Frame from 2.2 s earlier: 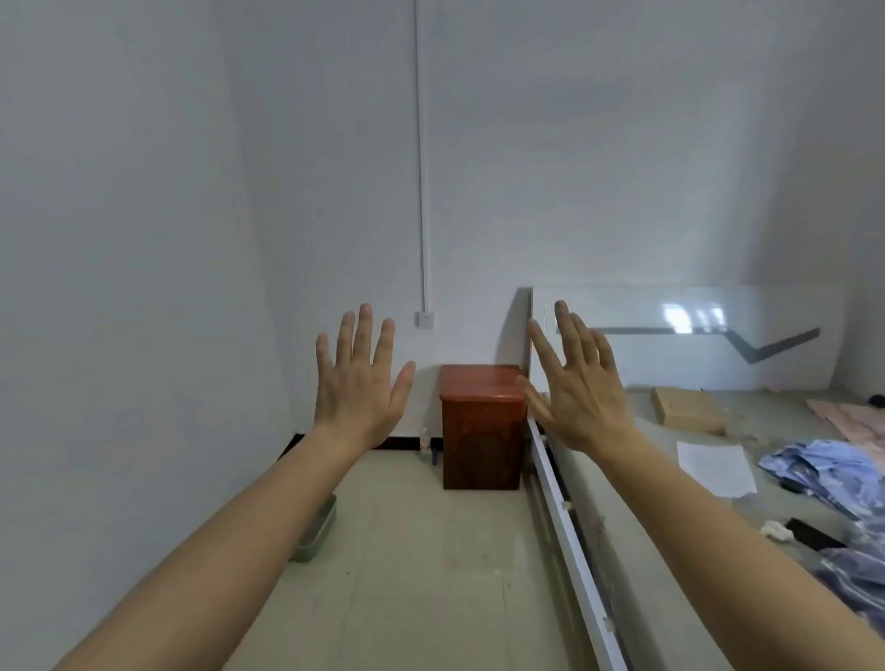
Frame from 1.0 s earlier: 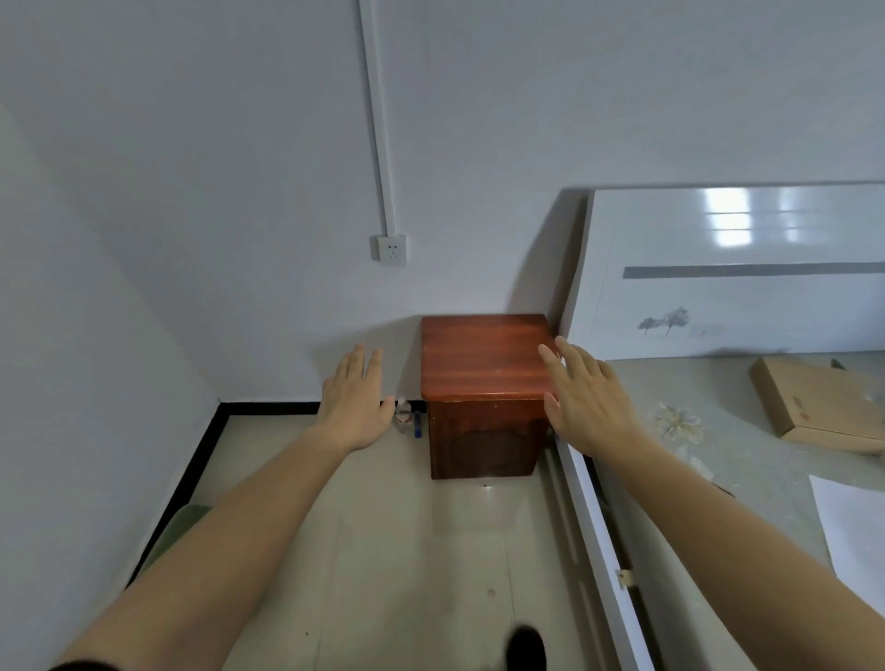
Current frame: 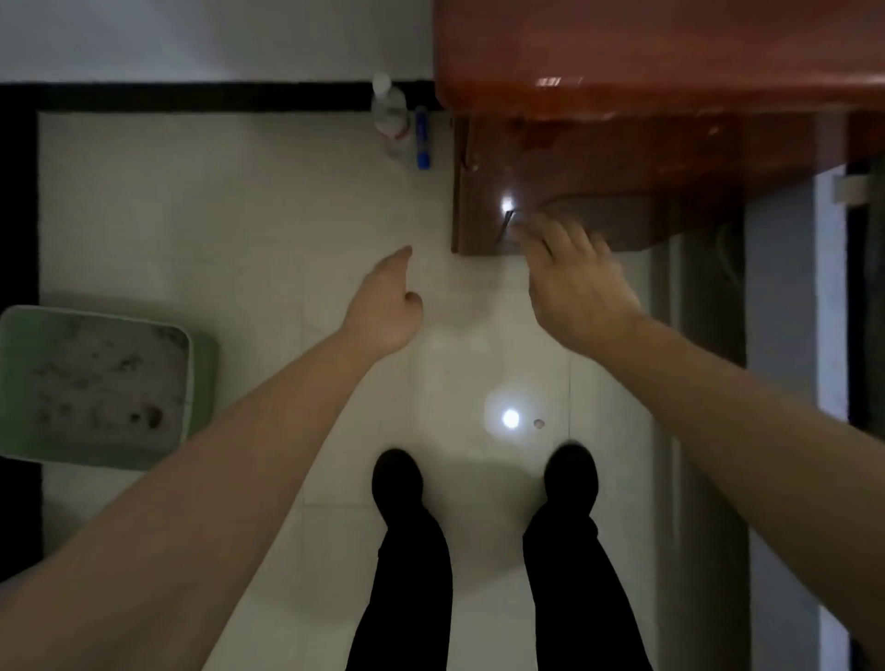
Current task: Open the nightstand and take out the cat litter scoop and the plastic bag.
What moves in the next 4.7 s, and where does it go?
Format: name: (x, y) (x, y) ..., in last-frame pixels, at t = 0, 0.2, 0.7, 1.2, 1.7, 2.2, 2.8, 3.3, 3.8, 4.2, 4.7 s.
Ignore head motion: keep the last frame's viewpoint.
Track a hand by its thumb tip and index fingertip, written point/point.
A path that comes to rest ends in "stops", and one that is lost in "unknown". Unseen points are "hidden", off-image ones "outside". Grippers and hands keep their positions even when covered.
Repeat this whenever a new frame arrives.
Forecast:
red-brown wooden nightstand door: (629, 214) (629, 214) (606, 200) (646, 234) (668, 280) (742, 320) (710, 242) stops
white slotted litter scoop: hidden hidden hidden hidden hidden hidden hidden (538, 115) (538, 115) (523, 143) (578, 110)
translucent plastic bag with red print: hidden hidden hidden (535, 190) (535, 190) (535, 190) (535, 190) (535, 190) (511, 198) (488, 212) (510, 220)
left hand: (406, 294)/(400, 249) (401, 280)/(406, 234) (448, 243)/(459, 193) (455, 319)/(488, 285) (513, 287)/(557, 213) unknown
right hand: (545, 279)/(525, 222) (510, 243)/(479, 182) (550, 240)/(525, 180) (551, 245)/(566, 259) (641, 348)/(753, 281) (836, 425)/outside (723, 362)/(748, 290) (584, 244)/(587, 212) (572, 176)/(575, 156) (499, 185)/(522, 179) (576, 175)/(585, 168)

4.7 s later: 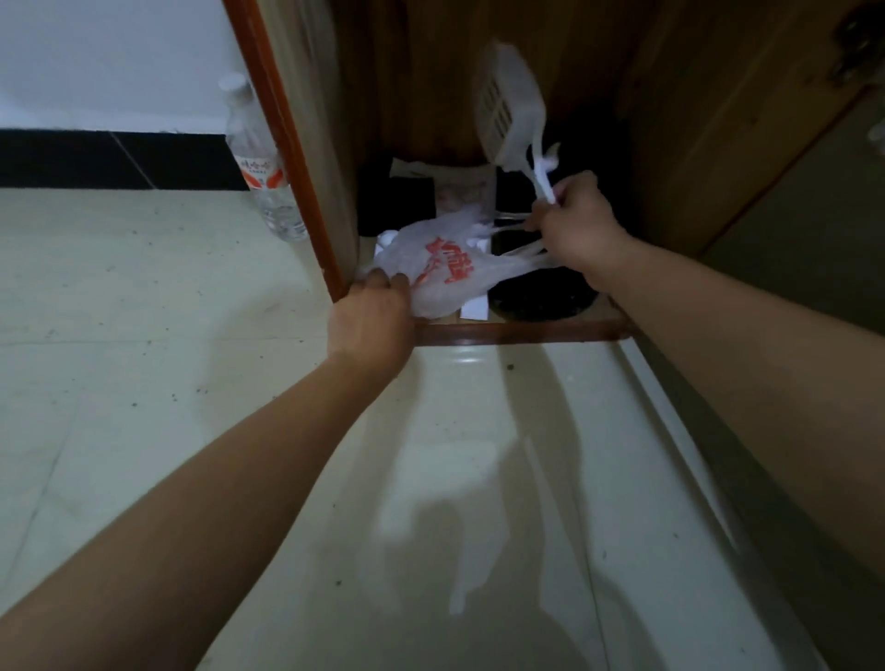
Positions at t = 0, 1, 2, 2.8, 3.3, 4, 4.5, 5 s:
red-brown wooden nightstand door: (809, 277) (809, 277) (809, 277) (809, 277) outside (842, 435) (573, 267) (553, 175)
white slotted litter scoop: (523, 138) (208, 308) outside stops
translucent plastic bag with red print: (440, 260) (50, 419) outside hidden hidden hidden hidden hidden
left hand: (396, 304)/(395, 279) outside outside (498, 284)/(490, 203) outside outside outside/(461, 70) (332, 64)/outside
right hand: (538, 198)/(549, 192) (230, 390)/(261, 388) (35, 585)/(40, 524) (851, 249)/outside outside outside outside (542, 185)/(651, 39)

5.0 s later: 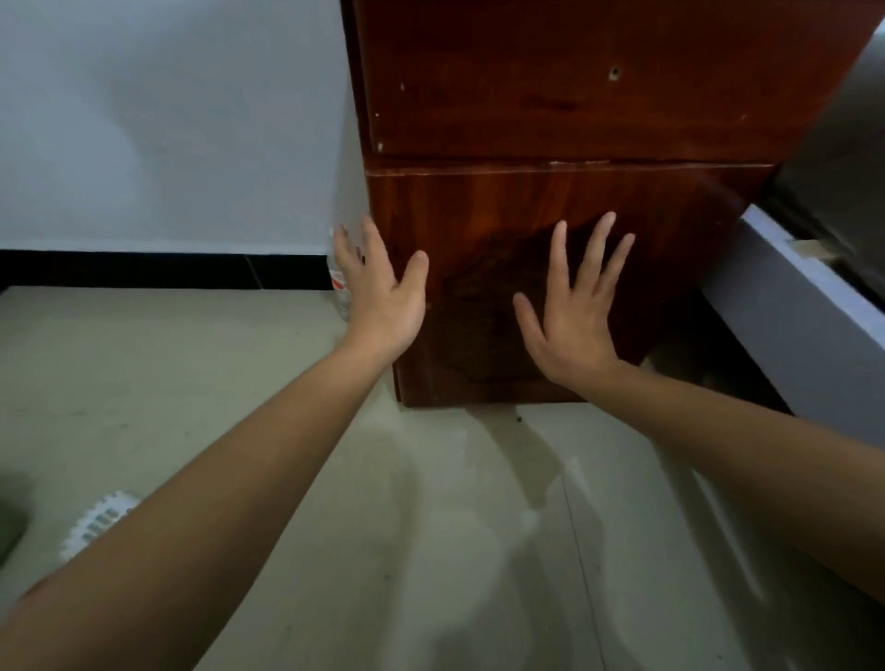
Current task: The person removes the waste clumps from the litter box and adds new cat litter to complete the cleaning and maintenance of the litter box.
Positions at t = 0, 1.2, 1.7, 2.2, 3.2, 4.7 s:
red-brown wooden nightstand door: (532, 284) (285, 414) hidden hidden hidden hidden
white slotted litter scoop: (105, 528) (98, 558) outside outside outside outside
translucent plastic bag with red print: hidden (61, 664) outside outside outside outside
left hand: (419, 244)/(373, 209) (19, 654)/outside outside outside outside outside
right hand: (518, 291)/(565, 228) (107, 587)/(123, 551) outside outside outside outside

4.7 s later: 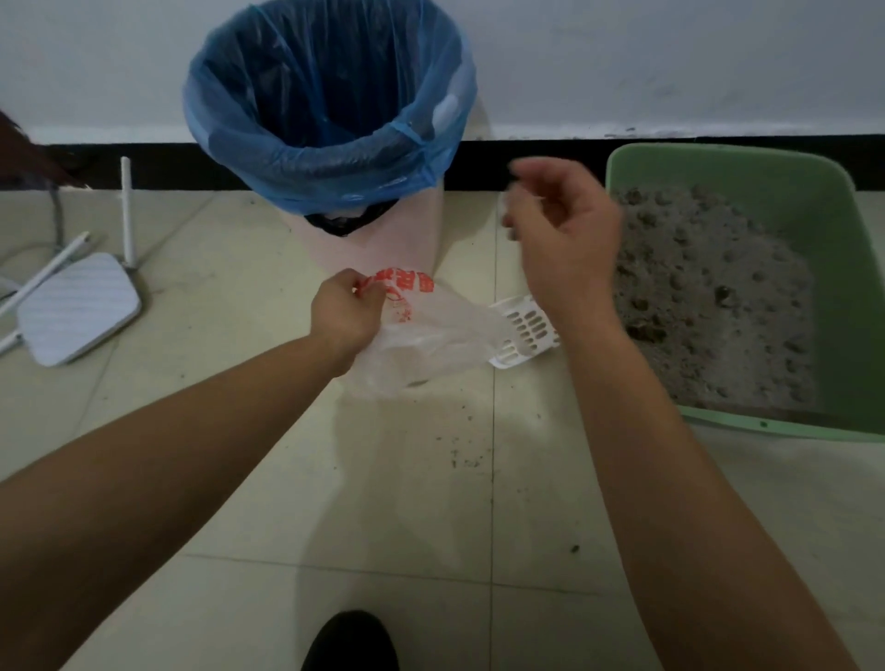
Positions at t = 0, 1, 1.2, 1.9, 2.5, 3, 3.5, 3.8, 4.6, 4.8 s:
white slotted litter scoop: (509, 339) (509, 339) (509, 339) (509, 339) (509, 339) (508, 234) (516, 282) (527, 259) (519, 280) (531, 281)
translucent plastic bag with red print: (415, 332) (434, 359) (434, 367) (391, 378) (404, 369) (456, 335) (462, 390) (490, 362) (484, 375) (473, 359)
left hand: (376, 277)/(377, 292) (403, 348)/(406, 326) (386, 403)/(398, 322) (387, 399)/(322, 352) (393, 405)/(338, 351) (428, 378)/(404, 332) (457, 316)/(449, 337) (434, 304)/(435, 322) (426, 325)/(438, 312) (423, 306)/(398, 292)
right hand: (514, 196)/(512, 171) (479, 334)/(498, 328) (478, 404)/(478, 314) (504, 326)/(514, 366) (483, 324)/(489, 341) (557, 237)/(555, 221) (542, 297)/(540, 286) (565, 272)/(559, 272) (532, 265)/(535, 240) (486, 330)/(468, 324)

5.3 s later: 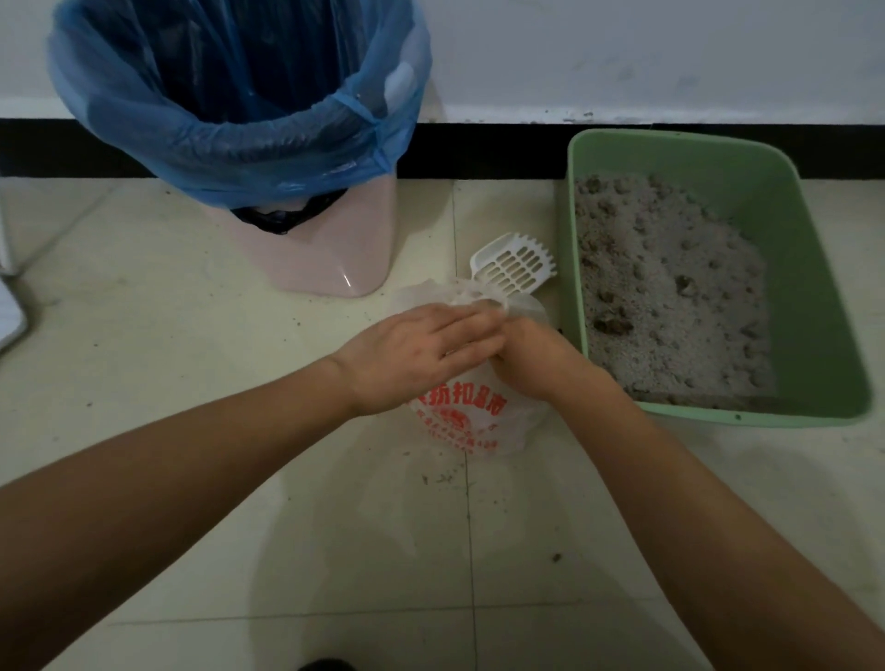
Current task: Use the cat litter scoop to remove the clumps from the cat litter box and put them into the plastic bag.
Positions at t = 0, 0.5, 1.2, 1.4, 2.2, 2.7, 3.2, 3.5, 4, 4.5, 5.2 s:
white slotted litter scoop: (503, 274) (503, 274) (503, 274) (483, 278) (596, 149) (724, 332) (658, 347) (641, 310) (633, 282) (640, 274) (645, 287)
translucent plastic bag with red print: (467, 394) (429, 369) (425, 383) (424, 377) (455, 339) (460, 332) (460, 332) (460, 332) (460, 332) (443, 354) (520, 337)
bunch of gray litter clumps: hidden hidden hidden hidden hidden hidden hidden hidden (606, 267) (614, 260) (623, 279)
left hand: (433, 352)/(495, 325) (390, 435)/(390, 332) (382, 356)/(374, 371) (380, 375)/(367, 370) (420, 353)/(397, 355) (592, 280)/(575, 309) (576, 291)/(572, 304) (575, 291)/(576, 304) (571, 281)/(571, 303) (450, 313)/(467, 265) (473, 276)/(450, 246)
right hand: (491, 340)/(478, 338) (454, 424)/(470, 336) (484, 321)/(501, 315) (452, 313)/(503, 271) (627, 165)/(621, 145) (747, 336)/(775, 358) (668, 350)/(708, 368) (636, 311)/(678, 329) (630, 285)/(649, 313) (646, 295)/(647, 301) (659, 308)/(664, 291)

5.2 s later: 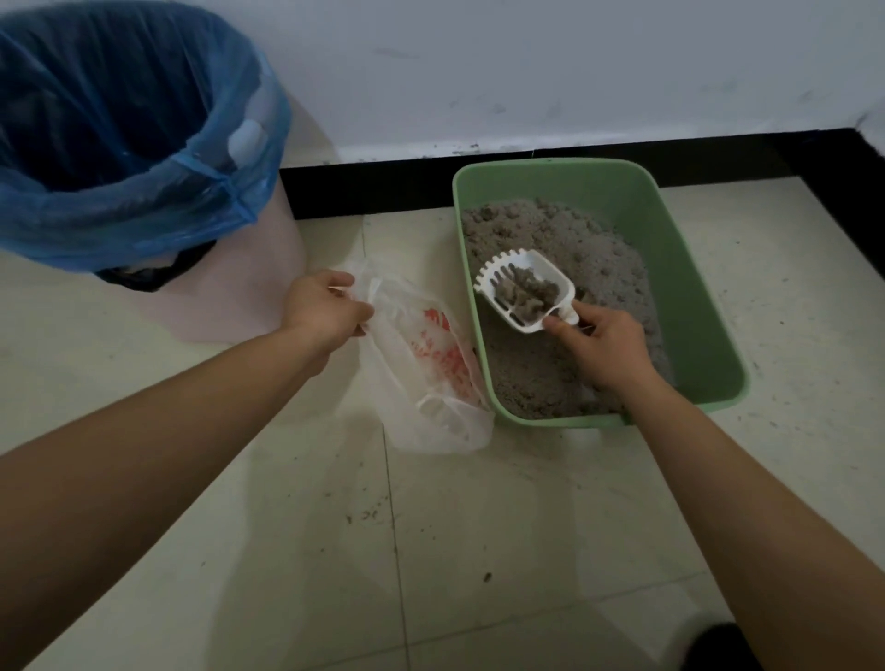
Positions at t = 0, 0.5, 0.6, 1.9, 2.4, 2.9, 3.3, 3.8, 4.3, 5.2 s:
white slotted litter scoop: (539, 300) (534, 297) (538, 289) (441, 308) (584, 268) (593, 207) (540, 216) (532, 250) (552, 287) (547, 299)
translucent plastic bag with red print: (422, 362) (398, 368) (399, 366) (403, 360) (398, 377) (373, 369) stops
bunch of gray litter clumps: (526, 293) (524, 288) (529, 283) (391, 344) (391, 344) (391, 344) (391, 344) (391, 344) (391, 344) hidden
left hand: (372, 309)/(349, 282) (368, 350)/(322, 324) (348, 349)/(325, 317) (345, 337)/(348, 326) (420, 275)/(403, 262) (462, 236)/(463, 252) (463, 237)/(470, 250) (461, 235)/(464, 237) (464, 273)/(479, 288) (467, 297)/(494, 307)
right hand: (549, 319)/(554, 302) (543, 312)/(546, 301) (545, 309)/(550, 298) (488, 349)/(477, 286) (599, 273)/(615, 275) (621, 218)/(625, 197) (556, 219)/(555, 191) (537, 261)/(531, 263) (575, 300)/(569, 283) (572, 315)/(566, 291)

